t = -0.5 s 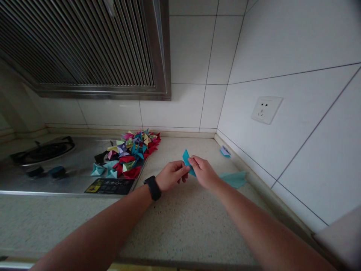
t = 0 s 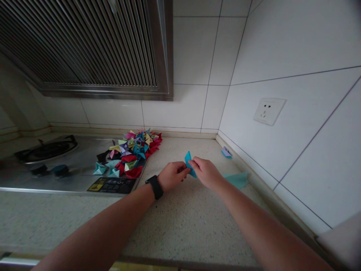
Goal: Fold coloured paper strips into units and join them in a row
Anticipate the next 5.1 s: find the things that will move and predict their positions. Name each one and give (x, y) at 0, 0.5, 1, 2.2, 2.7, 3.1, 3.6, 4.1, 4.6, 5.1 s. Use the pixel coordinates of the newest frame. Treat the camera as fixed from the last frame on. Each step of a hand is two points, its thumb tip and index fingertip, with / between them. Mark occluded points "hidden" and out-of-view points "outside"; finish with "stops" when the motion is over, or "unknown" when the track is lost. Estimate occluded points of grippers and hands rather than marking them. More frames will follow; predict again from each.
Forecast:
bright blue folded paper unit: (190, 164) (183, 156) (181, 160) (184, 159) (219, 153) stops
left hand: (191, 170)/(187, 176) (184, 160)/(183, 167) (177, 155)/(177, 158) (185, 168)/(180, 149) (184, 171)/(187, 164) (184, 171)/(187, 168) (185, 171)/(187, 171) (185, 172)/(187, 173) stops
right hand: (190, 162)/(193, 170) (190, 165)/(190, 171) (192, 167)/(192, 169) (192, 166)/(193, 170) (224, 156)/(225, 158) (215, 164)/(221, 165) (207, 162)/(218, 164) (209, 160)/(218, 162) (210, 163)/(214, 163) (235, 174)/(229, 174)

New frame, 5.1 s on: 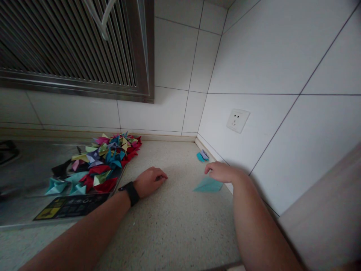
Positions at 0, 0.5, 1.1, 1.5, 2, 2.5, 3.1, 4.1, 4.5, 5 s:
red folded paper unit: hidden hidden hidden hidden hidden hidden hidden (161, 169) (170, 176) (170, 172)
pale teal paper sheet: (209, 185) (209, 181) (205, 175) (211, 175) stops
left hand: (166, 179)/(168, 180) (166, 179)/(168, 180) (165, 179)/(168, 180) (165, 180)/(168, 180) (156, 176)/(157, 175) (137, 166)/(136, 158) (137, 165)/(138, 156) (161, 172)/(159, 169) (171, 183)/(170, 177) (172, 179)/(169, 171)
right hand: (212, 176)/(207, 176) (214, 175)/(209, 175) (212, 169)/(207, 164) (207, 169)/(202, 163) (173, 188)/(166, 182) (174, 187)/(167, 181) (175, 190)/(167, 183) (174, 180)/(170, 168) (172, 185)/(169, 175) (171, 178)/(170, 172)

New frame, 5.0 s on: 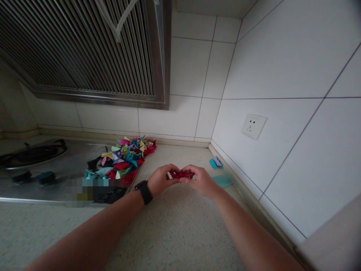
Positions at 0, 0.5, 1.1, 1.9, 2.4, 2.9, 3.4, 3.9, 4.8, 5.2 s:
red folded paper unit: (181, 175) (179, 174) (179, 172) (179, 172) (180, 176) (180, 174) (183, 177) (180, 181) (179, 187) (178, 187)
left hand: (182, 181)/(180, 174) (181, 176)/(176, 176) (179, 172)/(179, 173) (177, 168)/(172, 172) (177, 173)/(177, 175) (178, 170)/(177, 174) (180, 179)/(178, 180) (179, 182)/(178, 183) (177, 187)/(176, 188) (175, 186)/(173, 186)
right hand: (181, 180)/(180, 174) (181, 177)/(181, 175) (183, 174)/(181, 175) (182, 175)/(179, 174) (181, 179)/(180, 178) (181, 174)/(183, 179) (180, 180)/(181, 184) (182, 183)/(181, 183) (183, 189)/(182, 189) (183, 189)/(182, 187)

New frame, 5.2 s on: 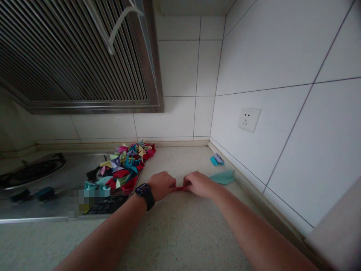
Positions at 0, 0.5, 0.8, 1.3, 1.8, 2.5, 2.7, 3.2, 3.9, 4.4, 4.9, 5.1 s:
red folded paper unit: (180, 189) (179, 188) (179, 190) (179, 189) (180, 181) (181, 183) stops
left hand: (177, 189)/(175, 188) (173, 188)/(171, 189) (175, 187)/(170, 190) (177, 188)/(177, 189) (176, 182)/(177, 180) (178, 184)/(178, 185) (179, 185)/(179, 186) (178, 185)/(179, 186) (180, 188)/(180, 188) (183, 186)/(181, 182) (178, 184)/(179, 184) (179, 185)/(179, 187)
right hand: (185, 190)/(184, 189) (185, 190)/(184, 189) (184, 190)/(185, 190) (183, 189)/(182, 188) (184, 182)/(182, 182) (186, 185)/(186, 186) (186, 184)/(185, 185) (188, 184)/(183, 185) (188, 184)/(184, 186) (185, 185)/(183, 183) stops

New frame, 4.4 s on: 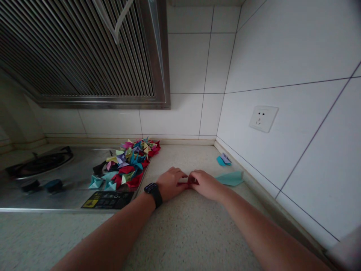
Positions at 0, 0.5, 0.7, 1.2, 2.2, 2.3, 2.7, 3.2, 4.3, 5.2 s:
left hand: (189, 186)/(188, 182) (185, 184)/(185, 184) (185, 185)/(185, 186) (185, 185)/(185, 187) (183, 186)/(182, 187) (182, 186)/(182, 187) (181, 186)/(180, 188) (180, 188)/(179, 189) (182, 185)/(186, 185) (184, 178)/(185, 168)
right hand: (191, 185)/(189, 183) (191, 185)/(190, 183) (191, 186)/(190, 186) (189, 186)/(187, 187) (194, 187)/(190, 187) (195, 187)/(191, 187) (200, 185)/(197, 187) (206, 185)/(201, 187) (199, 180)/(195, 181) (193, 182)/(192, 181)

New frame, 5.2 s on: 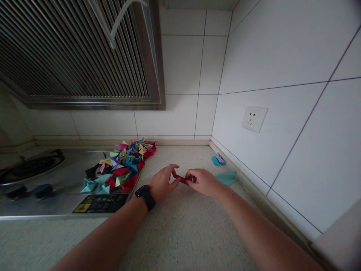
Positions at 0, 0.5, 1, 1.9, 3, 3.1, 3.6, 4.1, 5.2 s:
left hand: (178, 179)/(180, 168) (182, 179)/(183, 183) (184, 182)/(186, 186) (183, 179)/(184, 181) (182, 179)/(181, 180) (182, 179)/(181, 181) (182, 176)/(181, 179) (181, 175)/(186, 174) (183, 181)/(183, 182)

